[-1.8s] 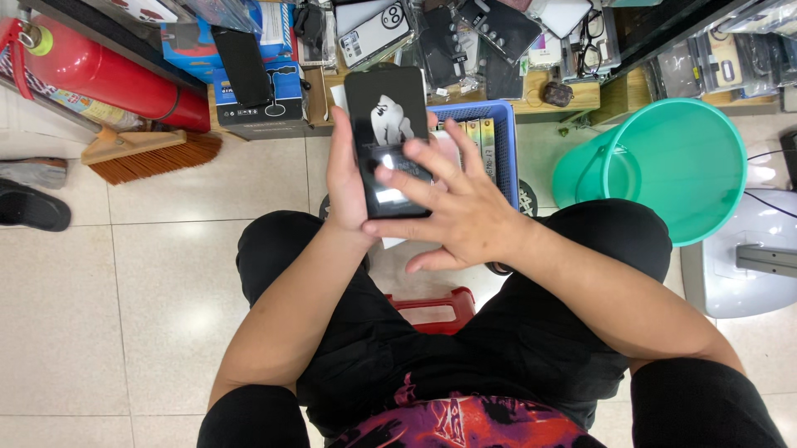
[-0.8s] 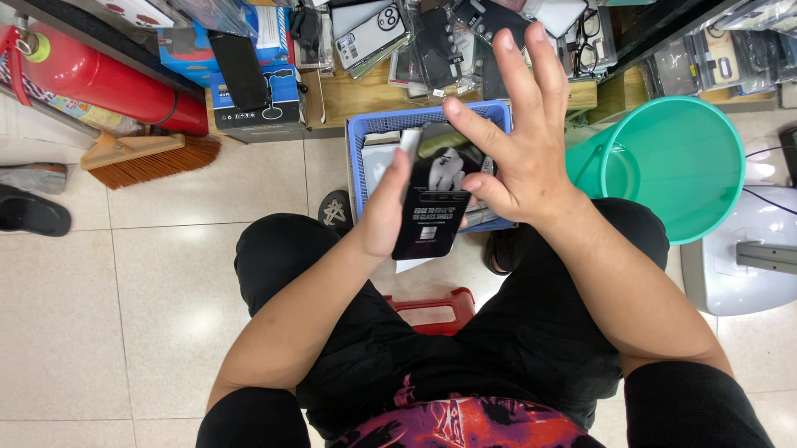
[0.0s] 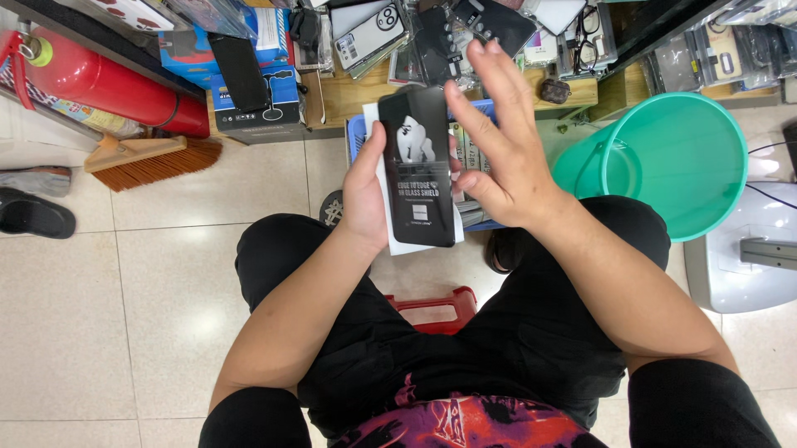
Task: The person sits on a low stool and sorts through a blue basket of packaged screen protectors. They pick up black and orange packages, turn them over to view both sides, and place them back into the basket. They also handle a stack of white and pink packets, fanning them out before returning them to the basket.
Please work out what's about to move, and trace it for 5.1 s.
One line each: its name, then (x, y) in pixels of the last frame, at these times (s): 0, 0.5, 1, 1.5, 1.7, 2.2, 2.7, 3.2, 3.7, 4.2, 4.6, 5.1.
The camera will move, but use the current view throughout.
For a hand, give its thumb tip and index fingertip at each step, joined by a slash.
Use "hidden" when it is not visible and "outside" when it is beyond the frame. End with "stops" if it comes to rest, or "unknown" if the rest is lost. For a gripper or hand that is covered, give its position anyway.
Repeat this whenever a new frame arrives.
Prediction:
black screen protector: (417, 167) (349, 126) (337, 123) (339, 129) (336, 130) (359, 135) (388, 144) (440, 178) (446, 163) (506, 132) stops
white paper sleeve: (396, 224) (357, 211) (353, 206) (364, 208) (366, 206) (358, 194) (373, 173) (416, 175) (416, 154) (398, 148) (396, 145) (407, 148)
left hand: (380, 125)/(445, 133) (294, 97)/(367, 79) (272, 98)/(337, 57) (267, 101)/(293, 48) (262, 103)/(293, 52) (294, 103)/(308, 62) (367, 119)/(362, 62) (463, 187)/(438, 100) (463, 180)/(413, 84) (407, 142)/(385, 72) (401, 134)/(398, 77) (408, 134)/(412, 85)
right hand: (469, 185)/(446, 92) (445, 232)/(398, 163) (430, 258)/(387, 194) (432, 242)/(399, 178) (438, 234)/(409, 166) (426, 260)/(387, 199) (436, 253)/(393, 196) (473, 194)/(436, 125) (461, 142)/(458, 68) (566, 67)/(500, 33) (569, 88)/(501, 43) (569, 77)/(504, 42)

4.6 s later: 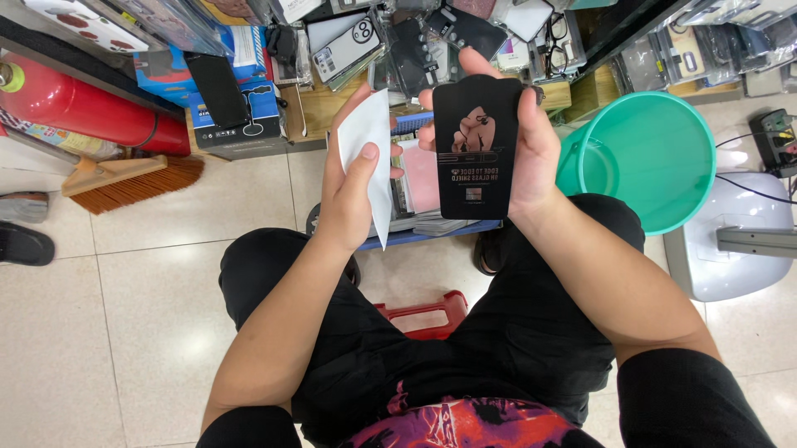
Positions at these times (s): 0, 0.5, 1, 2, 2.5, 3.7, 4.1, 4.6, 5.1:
black screen protector: (476, 147) (476, 141) (477, 139) (475, 139) (473, 148) (482, 97) (422, 125) hidden hidden
white paper sleeve: (369, 156) (390, 154) (386, 158) (389, 156) (389, 161) (398, 145) (397, 176) hidden (360, 174)
left hand: (372, 145)/(367, 90) (379, 144)/(382, 97) (376, 142)/(384, 100) (376, 140)/(389, 103) (375, 141)/(395, 123) (392, 143)/(396, 138) (414, 159)/(403, 164) (417, 151)/(407, 158) (371, 128)/(367, 148)
right hand: (528, 95)/(464, 54) (528, 84)/(467, 52) (527, 78)/(470, 49) (527, 85)/(471, 50) (525, 100)/(467, 62) (540, 74)/(544, 32) (430, 150)/(427, 92) (418, 165)/(412, 124) (391, 224)/(387, 226)

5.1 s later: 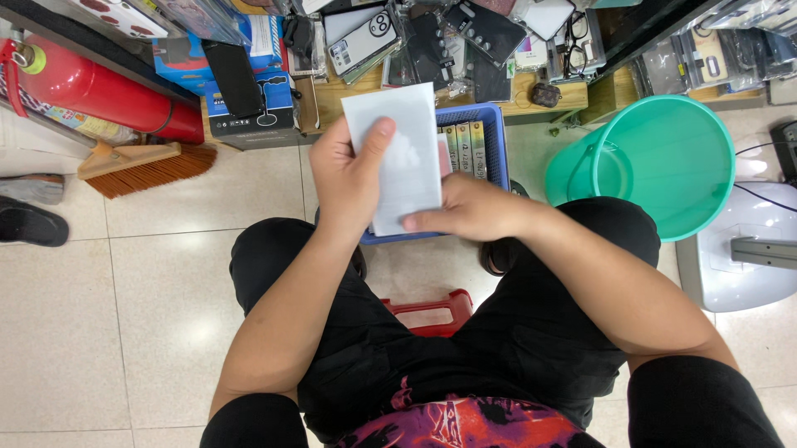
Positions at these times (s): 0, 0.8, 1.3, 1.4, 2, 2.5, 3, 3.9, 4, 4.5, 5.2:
white paper sleeve: (397, 159) (469, 182) (458, 204) (443, 204) (325, 169) (360, 175) (360, 196) (376, 182) stops
white sleeve of orange protector: (443, 154) (443, 154) (443, 154) (443, 154) (443, 154) (443, 154) (443, 154) (430, 173) (429, 175) (399, 98) (381, 132)
left hand: (390, 120)/(384, 141) (444, 163)/(420, 179) (422, 142)/(416, 165) (414, 135)/(418, 161) (277, 75)/(325, 90) (289, 85)/(307, 103) (306, 84)/(284, 120) (342, 99)/(332, 80) (344, 100)/(339, 85) (369, 101)/(347, 68) (375, 107)/(441, 115)
right hand: (404, 218)/(399, 220) (481, 116)/(468, 142) (450, 135)/(452, 161) (453, 132)/(451, 153) (399, 177)/(397, 187) (403, 189)/(402, 187) (402, 206)/(400, 213) (418, 189)/(455, 171) (435, 171)/(454, 173) (429, 91)/(422, 103) (403, 208)/(404, 221)

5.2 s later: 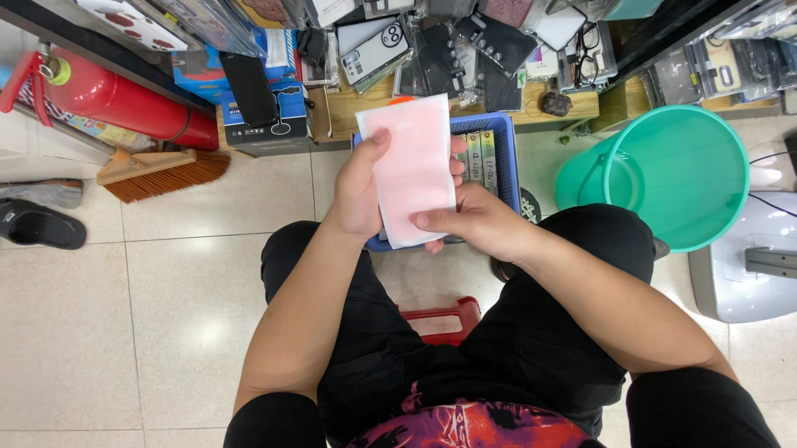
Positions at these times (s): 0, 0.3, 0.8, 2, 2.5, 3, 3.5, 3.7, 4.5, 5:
orange screen protector: (402, 101) (415, 98) (400, 95) (589, 141) (479, 223) (453, 225) (433, 211) (424, 206) (390, 189) (429, 214)
white sleeve of orange protector: hidden hidden (429, 217) (556, 291) (590, 323) (488, 312) (439, 306) (416, 299) (369, 287) (390, 244)
left hand: (391, 126)/(455, 131) (407, 153)/(469, 144) (397, 157)/(450, 143) (489, 240)/(536, 253) (447, 187)/(515, 209) (426, 170)/(490, 179) (391, 162)/(460, 162) (381, 157)/(439, 146) (341, 143)/(403, 132) (389, 161)/(443, 154)
right hand: (416, 220)/(416, 232) (430, 223)/(423, 221) (426, 223)/(419, 229) (714, 61)/(627, 51) (527, 126)/(466, 152) (499, 145)/(447, 129) (465, 202)/(441, 139) (445, 234)/(412, 172) (423, 291)/(379, 243) (466, 203)/(438, 131)

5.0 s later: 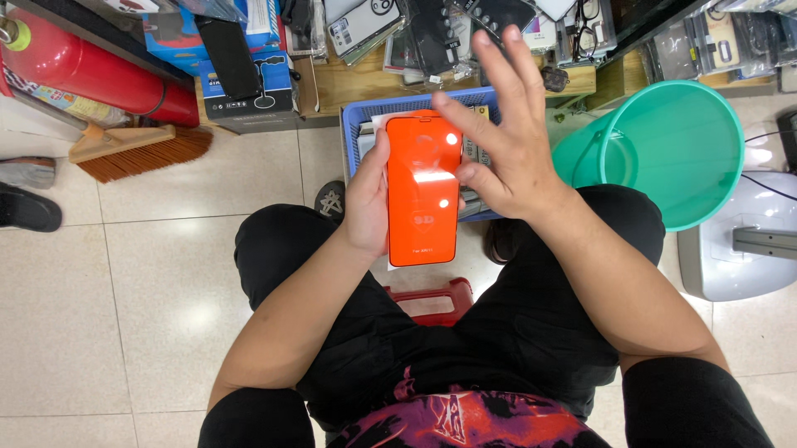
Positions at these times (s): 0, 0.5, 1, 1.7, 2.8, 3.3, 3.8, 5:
orange screen protector: (423, 188) (379, 157) (424, 192) (383, 159) (438, 205) (427, 183) (421, 174) (345, 128)
white sleeve of orange protector: (384, 187) (379, 246) (390, 260) hidden (402, 272) (424, 256) (434, 252) (362, 194)
left hand: (380, 130)/(438, 123) (321, 107)/(392, 80) (382, 125)/(457, 120) (325, 106)/(399, 87) (411, 147)/(480, 156) (386, 142)/(447, 127) (375, 125)/(427, 101) (265, 107)/(288, 47)
right hand: (464, 174)/(433, 96) (405, 292)/(358, 241) (460, 191)/(420, 122) (406, 297)/(359, 253) (461, 210)/(425, 138) (473, 181)/(453, 98) (476, 178)/(452, 95) (432, 260)/(386, 207)

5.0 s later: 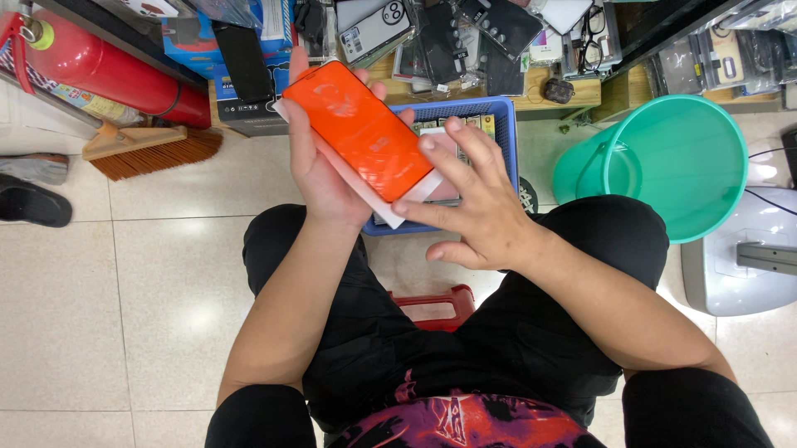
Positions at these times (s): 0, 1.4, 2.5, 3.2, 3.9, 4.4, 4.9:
orange screen protector: (357, 131) (385, 140) (478, 172) (531, 162) (525, 153) (528, 156) (542, 149)
white sleeve of orange protector: (371, 194) (375, 187) (437, 155) (428, 161) (432, 167) (432, 169) (436, 162)
left hand: (283, 108)/(306, 52) (356, 117)/(354, 63) (440, 165)/(425, 91) (425, 136)/(422, 151) (434, 143)/(426, 158) (436, 143)/(433, 129) (436, 146)/(431, 147)
right hand: (438, 260)/(394, 208) (445, 260)/(401, 207) (518, 135)/(481, 85) (612, 108)/(518, 76) (605, 85)/(515, 62) (612, 96)/(518, 64) (634, 95)/(537, 51)

